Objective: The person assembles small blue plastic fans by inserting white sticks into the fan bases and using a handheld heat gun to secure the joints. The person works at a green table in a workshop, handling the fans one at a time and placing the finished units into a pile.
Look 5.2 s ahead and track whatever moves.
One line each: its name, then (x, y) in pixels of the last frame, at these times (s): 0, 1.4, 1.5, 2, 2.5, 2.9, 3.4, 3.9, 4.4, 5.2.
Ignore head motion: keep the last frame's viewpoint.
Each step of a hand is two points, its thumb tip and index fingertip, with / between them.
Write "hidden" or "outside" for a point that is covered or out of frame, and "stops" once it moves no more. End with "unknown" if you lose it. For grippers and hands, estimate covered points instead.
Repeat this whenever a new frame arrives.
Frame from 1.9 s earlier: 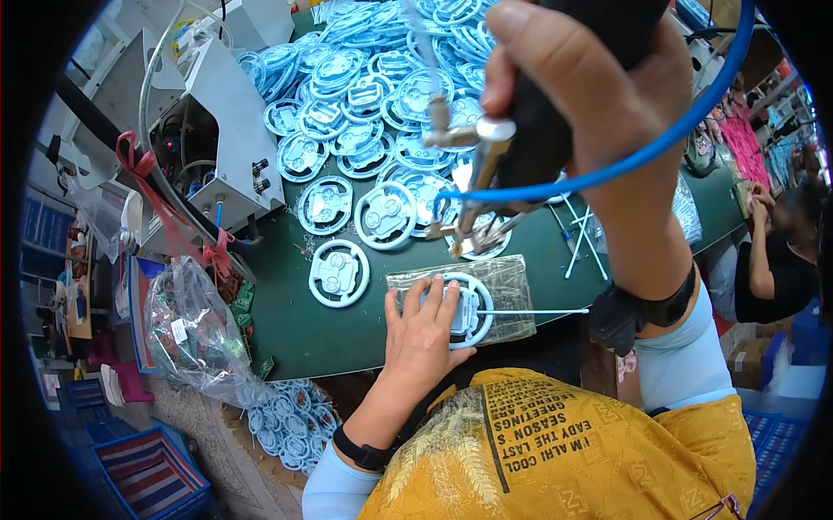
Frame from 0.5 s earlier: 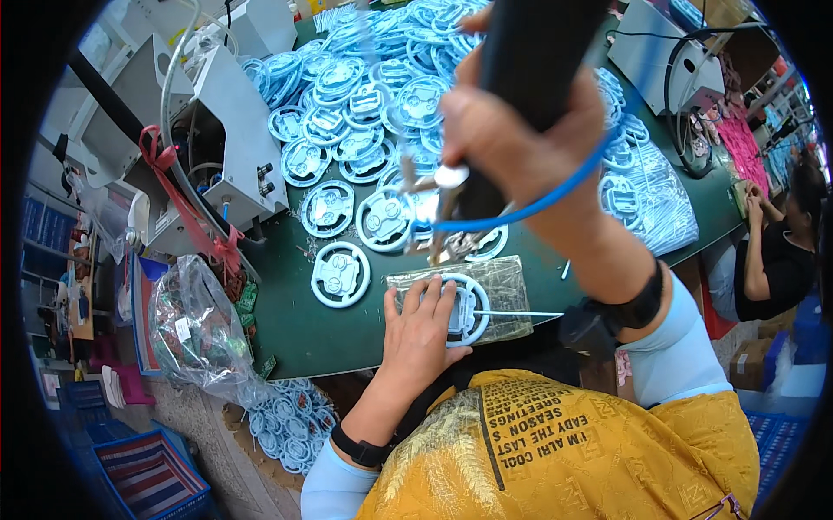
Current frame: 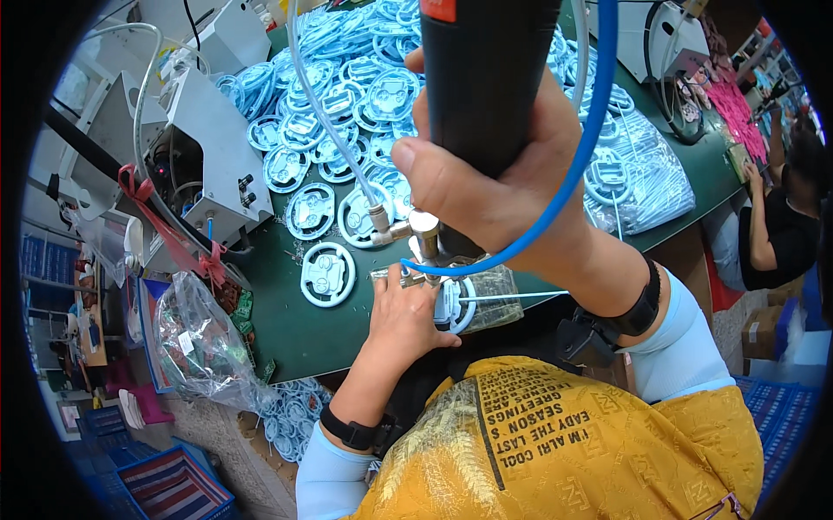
black electric screwdriver with blue hose: (482, 91) (658, 87) (645, 92) (604, 80) (657, 41) (770, 66) (598, 54) (421, 103) stops
assembled light blue fan with stick: (441, 302) (399, 314) (397, 316) (394, 317) (428, 280) (536, 153) (521, 215) stops
tape-wrapped rectangular block: (450, 299) (450, 299) (450, 299) (450, 299) (450, 299) (450, 299) (450, 299) (450, 299) (446, 281) (459, 273)
left hand: (452, 343)/(441, 286) (404, 337)/(379, 312) (402, 336)/(376, 315) (391, 333)/(376, 324) (417, 311)/(420, 271) (521, 223)/(526, 175) (404, 330)/(401, 320) (328, 423)/(322, 421) (353, 431)/(349, 434) (323, 428)/(320, 424)
right hand: (401, 159)/(415, 66) (566, 53)/outside (557, 59)/outside (521, 92)/(526, 27) (572, 64)/(583, 16) (683, 56)/(692, 29) (541, 93)/(559, 39) (435, 283)/(404, 251) (431, 307)/(401, 278) (432, 307)/(405, 278)

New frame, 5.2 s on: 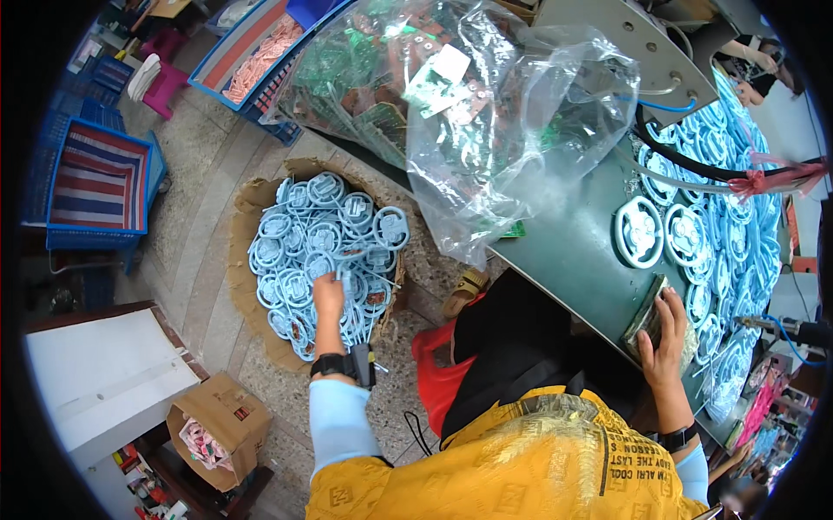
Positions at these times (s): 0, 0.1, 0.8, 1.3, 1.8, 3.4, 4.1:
light blue round fan cover: (639, 231) (639, 231) (693, 230) (651, 290) (632, 293) (697, 340) (684, 342)
light blue fan base with circuit board and stick: hidden (325, 258) (699, 304) (711, 224) (671, 242) (667, 246) (632, 232)
light blue fan base with circuit board and stick: hidden hidden (648, 342) (683, 243) (626, 272) (584, 212) (584, 212)
tape-wrapped rectangular block: (659, 325) (656, 329) (639, 325) (639, 325) (639, 313) (659, 338) (659, 338)
left hand: (338, 284)/(336, 275) (328, 283)/(327, 270) (570, 360)/(630, 327) (656, 246)/(681, 225) (573, 281)/(616, 253) (645, 334)/(668, 316) (629, 219)/(634, 182)
right hand: (643, 332)/(659, 298) (643, 328)/(662, 294) (681, 237)/(689, 233) (647, 326)/(650, 306) (621, 351)/(649, 290) (703, 345)/(700, 341) (661, 376)/(677, 363)

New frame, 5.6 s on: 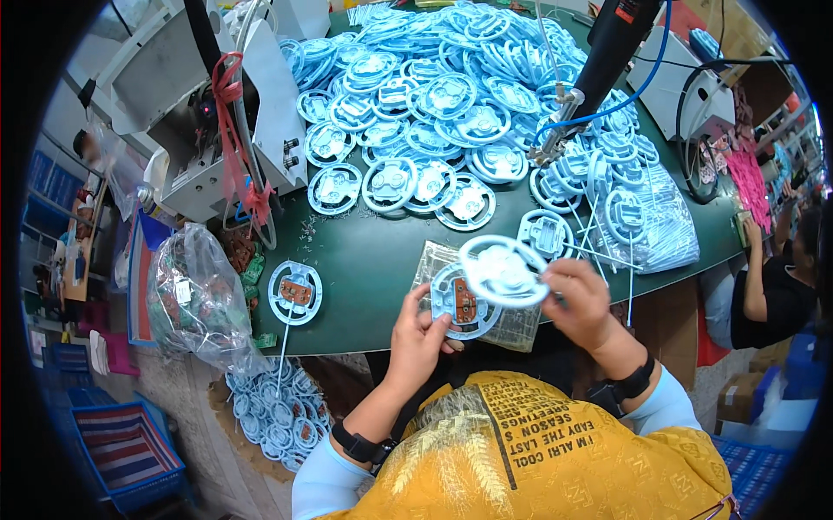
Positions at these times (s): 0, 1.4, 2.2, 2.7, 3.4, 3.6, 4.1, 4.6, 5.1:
black electric screwdriver with blue hose: (609, 58) (609, 58) (609, 58) (609, 58) (614, 43) (611, 46) (655, 34) (704, 50) (658, 55)
light blue round fan cover: (504, 270) (474, 297) (471, 297) (470, 304) (467, 294) (468, 294) (476, 283) (483, 269) hidden
light blue fan base with circuit board and stick: (465, 302) (471, 304) (469, 304) (468, 308) (466, 282) (466, 282) (476, 273) (485, 264) (471, 290)
left hand: (449, 316)/(436, 292) (446, 307)/(449, 291) (445, 305)/(447, 291) (449, 307)/(450, 295) (432, 299)/(440, 281) (434, 304)/(442, 287) (460, 299)/(471, 277) (479, 284)/(483, 266) (467, 327)/(465, 301)
right hand: (546, 289)/(547, 277) (481, 342)/(466, 264) (475, 342)/(464, 264) (467, 349)/(461, 273) (581, 93)/(585, 62) (579, 77)/(572, 36) (588, 40)/(575, 4) (583, 36)/(578, 8) (554, 62)/(550, 24)

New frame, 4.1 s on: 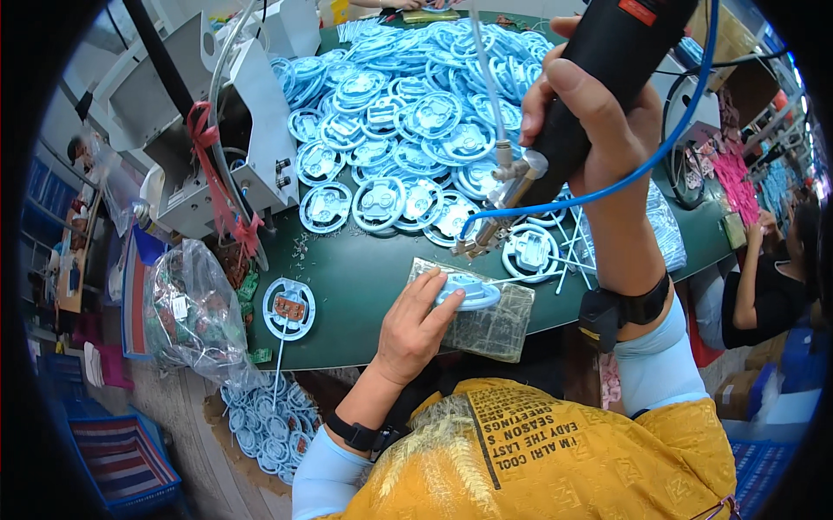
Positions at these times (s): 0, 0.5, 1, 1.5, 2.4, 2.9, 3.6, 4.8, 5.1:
black electric screwdriver with blue hose: (599, 78) (614, 84) (576, 105) (492, 104) (508, 88) (589, 122) (626, 147) (406, 188) (427, 189)
light blue fan base with circuit board and stick: (462, 287) (469, 278) (458, 303) (457, 302) (451, 308) (454, 308) (450, 312) stops
left hand: (448, 312)/(457, 291) (466, 298)/(468, 280) (456, 339)/(452, 314) (458, 344)/(452, 302) (450, 349)/(444, 308) (468, 336)/(453, 288) (456, 340)/(429, 280) (454, 346)/(431, 302) (453, 344)/(428, 301)
right hand: (558, 66)/(549, 27) (553, 63)/(552, 31) (524, 91)/(524, 50) (441, 124)/(460, 77) (433, 118)/(447, 80) (477, 138)/(499, 103) (487, 138)/(500, 72) (364, 209)/(378, 151) (371, 228)/(392, 160)

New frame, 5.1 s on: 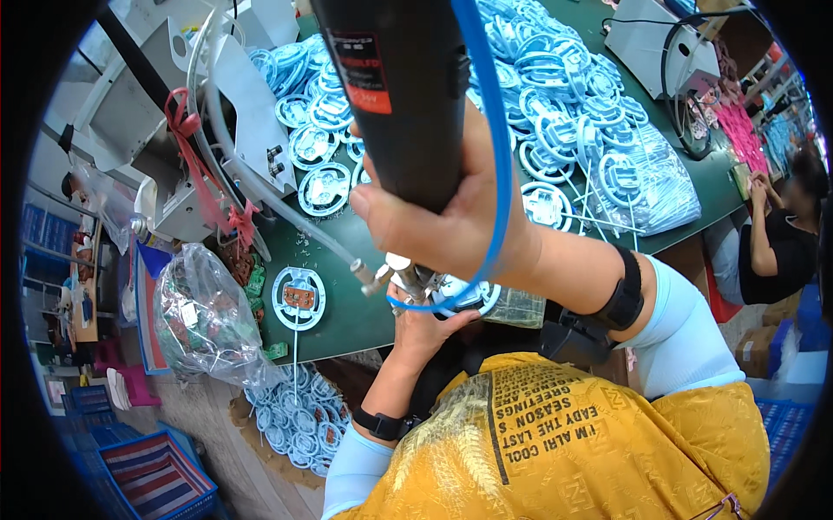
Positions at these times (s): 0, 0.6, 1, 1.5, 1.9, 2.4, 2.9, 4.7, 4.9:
black electric screwdriver with blue hose: (410, 123) (574, 109) (588, 119) (629, 136) (553, 154) (593, 126) (601, 101) (613, 18) (613, 18)
light blue round fan cover: hidden hidden hidden hidden hidden hidden hidden (413, 308) (430, 306)
light blue fan base with circuit board and stick: (465, 289) (465, 278) (467, 278) (463, 281) (460, 283) (456, 286) (457, 272) (413, 317) (430, 317)
left hand: (471, 315)/(441, 273) (477, 301)/(465, 265) (479, 303)/(467, 264) (478, 305)/(449, 260) (483, 304)/(446, 255) (471, 312)/(448, 260) (488, 299)/(496, 275) (409, 332)/(394, 322) (427, 330)/(415, 319)
right hand: (363, 196)/(377, 120) (502, 131)/(506, 66) (507, 151)/(514, 98) (531, 171)/(529, 57) (464, 211)/(468, 135) (517, 164)/(516, 84) (545, 109)/(549, 60) (655, 345)/(657, 285) (468, 344)/(484, 302)

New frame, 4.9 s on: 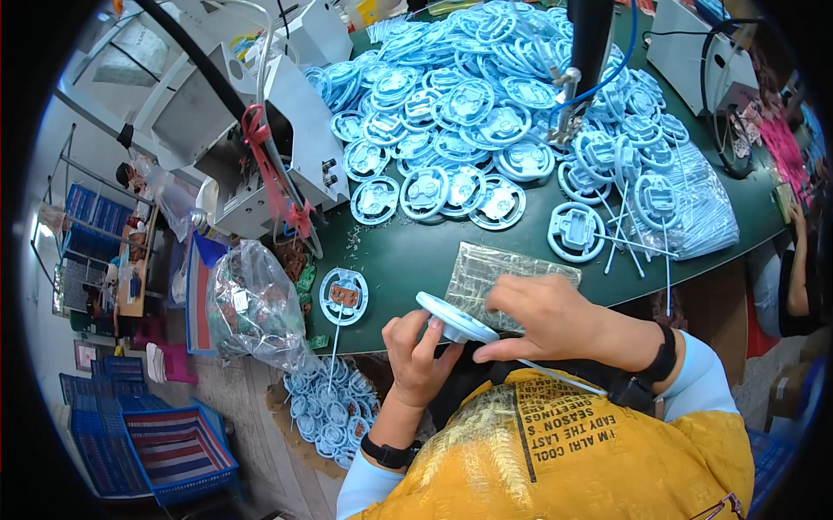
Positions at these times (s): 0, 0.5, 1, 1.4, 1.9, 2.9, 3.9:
black electric screwdriver with blue hose: (587, 45) (587, 45) (587, 45) (587, 45) (570, 37) (575, 3) outside
light blue round fan cover: (458, 313) (477, 296) (492, 299) hidden hidden hidden hidden
light blue fan base with circuit board and stick: (454, 322) (473, 304) (490, 310) (494, 299) (492, 290) (501, 301) (501, 301)
left hand: (456, 336)/(440, 323) (471, 325)/(456, 302) (467, 301)/(471, 283) (474, 274)/(475, 268) (467, 267)/(466, 253) (567, 79)/(527, 30) (610, 57)/(568, 11)
right hand: (483, 349)/(503, 313) (494, 335)/(514, 315) (510, 328)/(525, 308) (614, 107)/(618, 69) (556, 130)/(569, 78) (577, 207)/(609, 176) (581, 180)/(590, 143)

